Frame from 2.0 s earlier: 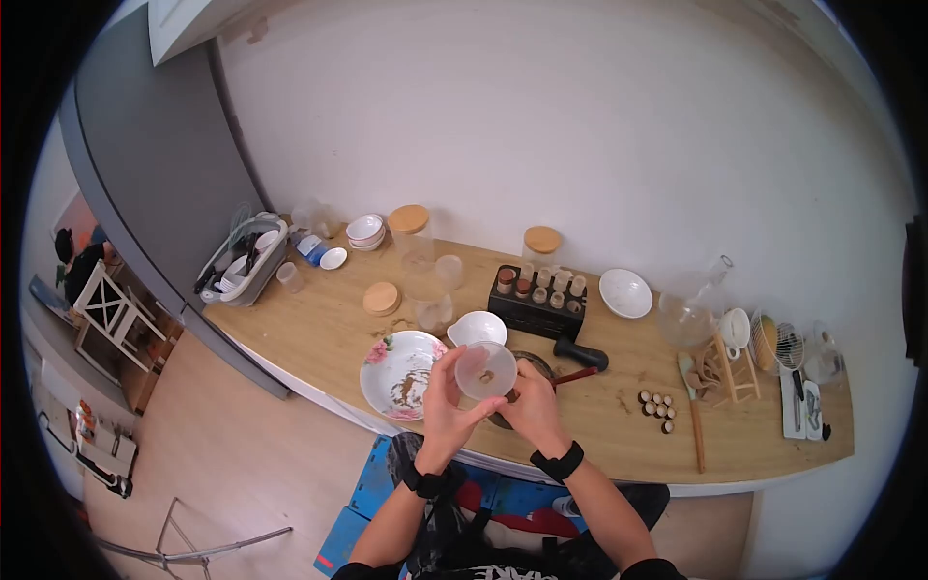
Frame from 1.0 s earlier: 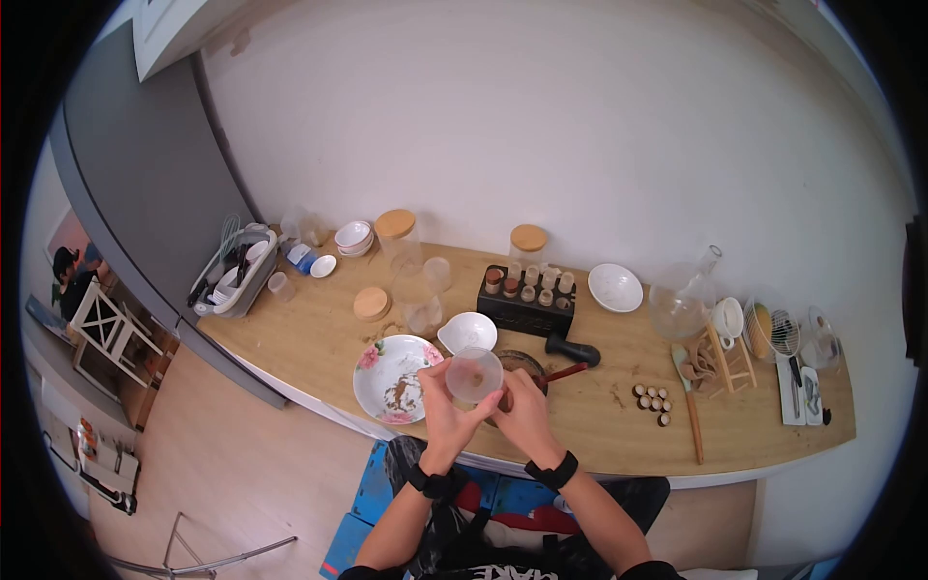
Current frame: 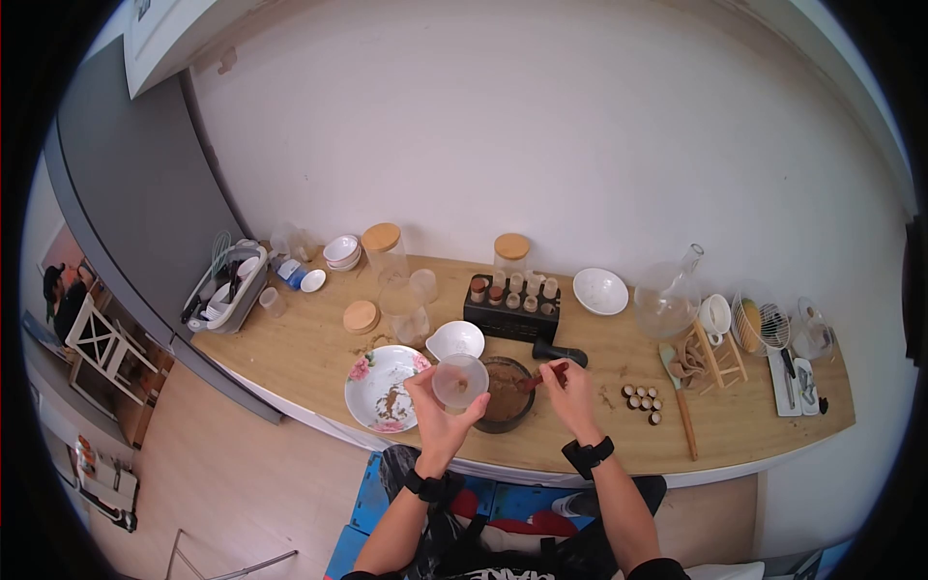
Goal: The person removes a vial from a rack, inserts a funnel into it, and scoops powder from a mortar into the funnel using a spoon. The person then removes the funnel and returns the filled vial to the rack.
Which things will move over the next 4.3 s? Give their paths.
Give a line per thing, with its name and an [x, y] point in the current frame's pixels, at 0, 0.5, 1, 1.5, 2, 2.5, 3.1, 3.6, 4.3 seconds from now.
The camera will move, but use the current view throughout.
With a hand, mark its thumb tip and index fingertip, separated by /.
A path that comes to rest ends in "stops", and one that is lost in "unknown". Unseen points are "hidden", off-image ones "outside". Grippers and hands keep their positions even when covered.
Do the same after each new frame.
red-brown spoon: [539, 378] [542, 381] [547, 379] [557, 346] [527, 342] [517, 349] [513, 354] [537, 349] [542, 404]
right hand: [544, 367]/[546, 371] [553, 369]/[552, 374] [566, 366]/[558, 373] [591, 327]/[576, 335] [552, 324]/[540, 334] [537, 335]/[528, 341] [531, 344]/[524, 349] [565, 344]/[555, 347] [550, 396]/[550, 400]

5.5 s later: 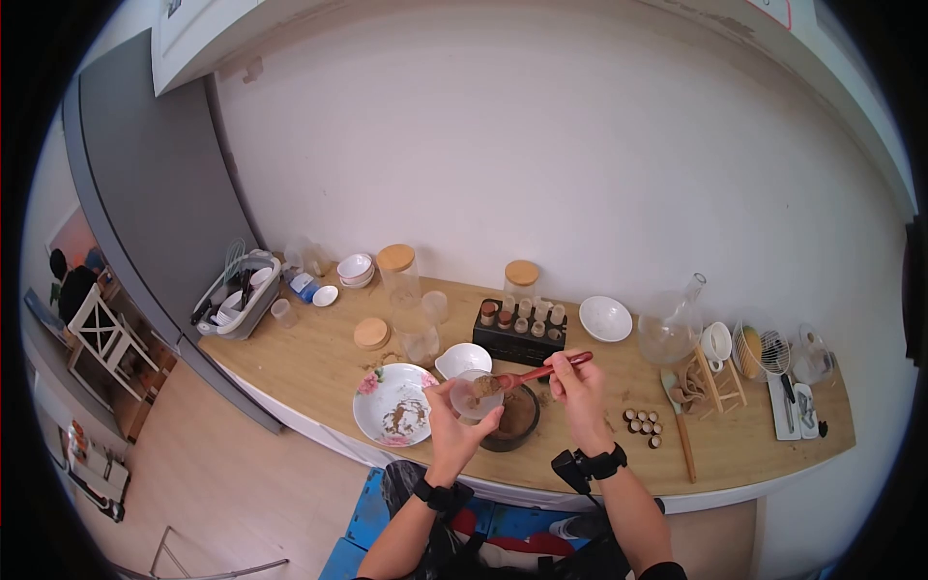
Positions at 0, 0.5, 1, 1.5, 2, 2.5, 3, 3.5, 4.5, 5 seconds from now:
red-brown spoon: [534, 374] [531, 374] [529, 373] [522, 381] [520, 393] [562, 388] [552, 392] [571, 357] [522, 376] [574, 380]
right hand: [561, 353]/[550, 363] [546, 359]/[540, 366] [544, 359]/[540, 366] [529, 379]/[531, 379] [524, 396]/[526, 392] [578, 380]/[574, 385] [562, 380]/[557, 388] [598, 343]/[588, 350] [533, 377]/[529, 377] [578, 372]/[576, 377]

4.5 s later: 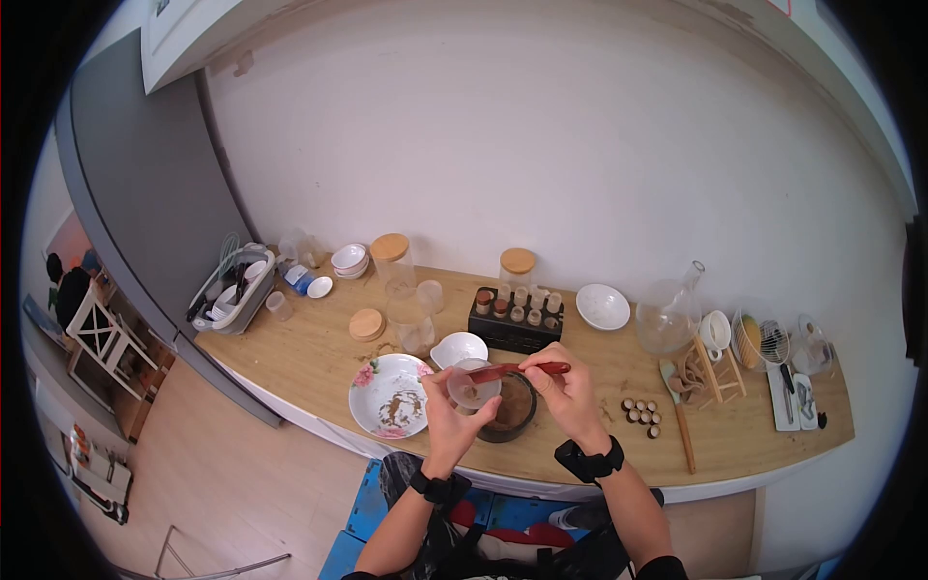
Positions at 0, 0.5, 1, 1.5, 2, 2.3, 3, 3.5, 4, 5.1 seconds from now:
translucent plastic funnel: [473, 384] [469, 384] [469, 383] [470, 384] [470, 386] [413, 380] [400, 407] stops
clear glass vial: hidden hidden hidden hidden hidden [472, 401] [474, 399] [480, 372] [476, 348] [492, 351]
red-brown spoon: [516, 368] [565, 372] [542, 396] stops
left hand: [499, 400]/[451, 372] [495, 399]/[450, 371] [492, 398]/[448, 371] [493, 398]/[447, 372] [492, 403]/[447, 374] [431, 380]/[397, 371] [423, 401]/[386, 401] [408, 399]/[372, 394] [408, 440]/[400, 438] [406, 447]/[405, 449]
right hand: [528, 368]/[524, 368] [575, 362]/[573, 367] [543, 390]/[549, 384] [466, 415]/[476, 399] [471, 409]/[474, 398] [462, 411]/[475, 392] [463, 409]/[475, 392] [472, 368]/[488, 366] [467, 345]/[486, 346] [485, 346]/[501, 344]

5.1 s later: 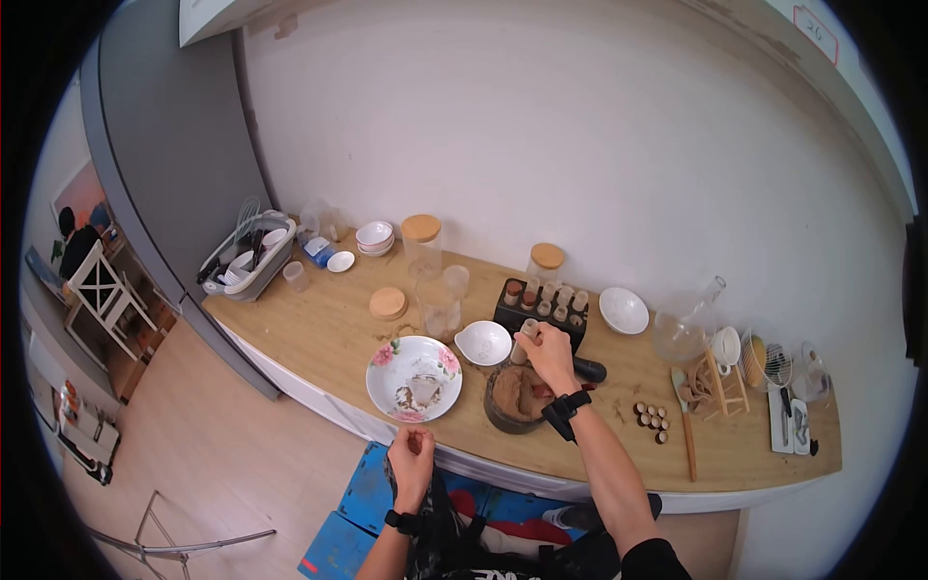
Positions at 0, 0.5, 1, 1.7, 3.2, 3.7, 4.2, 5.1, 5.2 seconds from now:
clear glass vial: [523, 341] [524, 340] [523, 319] [487, 334] [512, 347] [510, 348] [459, 317] [427, 279] [428, 270]
left hand: [427, 432]/[425, 433] [431, 435]/[429, 435] [485, 368]/[467, 345] [496, 357]/[482, 343] [517, 362]/[508, 344] [516, 360]/[506, 341] [475, 321]/[466, 309] [427, 285]/[426, 266] [430, 277]/[427, 259]
right hand: [518, 335]/[532, 335] [517, 335]/[532, 334] [523, 308]/[537, 316] [615, 344]/[617, 333] [605, 439]/[603, 437] [603, 434]/[602, 432] [587, 431]/[586, 431] [589, 437]/[587, 440] [587, 438]/[586, 440]

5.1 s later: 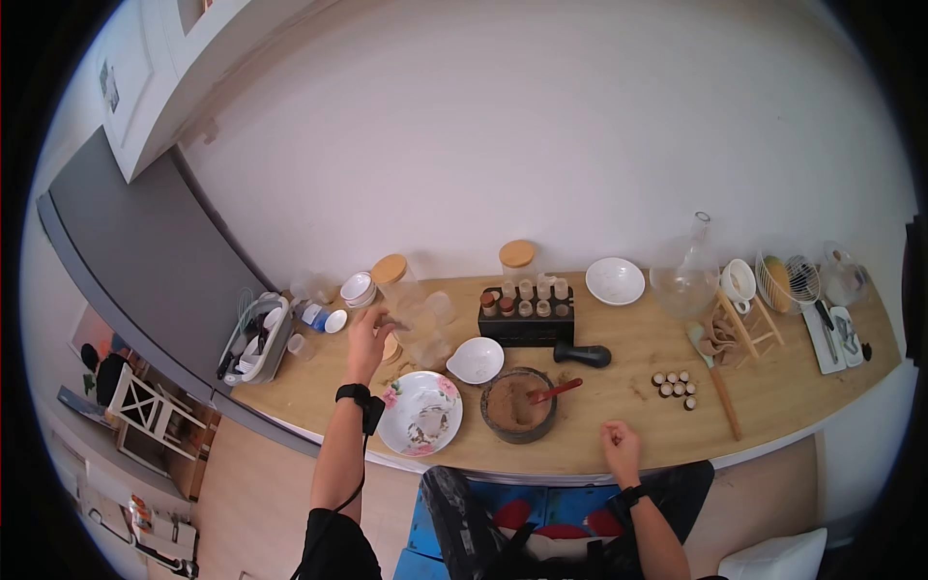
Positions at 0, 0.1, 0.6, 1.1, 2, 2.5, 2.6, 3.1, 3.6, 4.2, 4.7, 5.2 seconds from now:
clear glass vial: [392, 322] [388, 313] [388, 311] [390, 308] [388, 310] [390, 314] [391, 313] [369, 311] [430, 342] [511, 295] [556, 300] [560, 309]
left hand: [394, 327]/[386, 311] [393, 319]/[384, 304] [402, 312]/[382, 298] [402, 311]/[387, 302] [404, 310]/[386, 297] [401, 310]/[385, 298] [405, 315]/[391, 305] [378, 310]/[362, 304] [411, 359]/[403, 347] [429, 397]/[422, 387] [414, 420]/[410, 414] [412, 430]/[409, 424]
right hand: [604, 427]/[604, 430] [603, 429]/[603, 431] [604, 426]/[604, 428] [600, 430]/[599, 432] [602, 429]/[601, 431] [600, 431]/[600, 433] [602, 430]/[602, 431] [626, 411]/[625, 412] [466, 339]/[466, 306] [512, 278]/[532, 270] [554, 289]/[570, 282] [557, 310]/[568, 297]

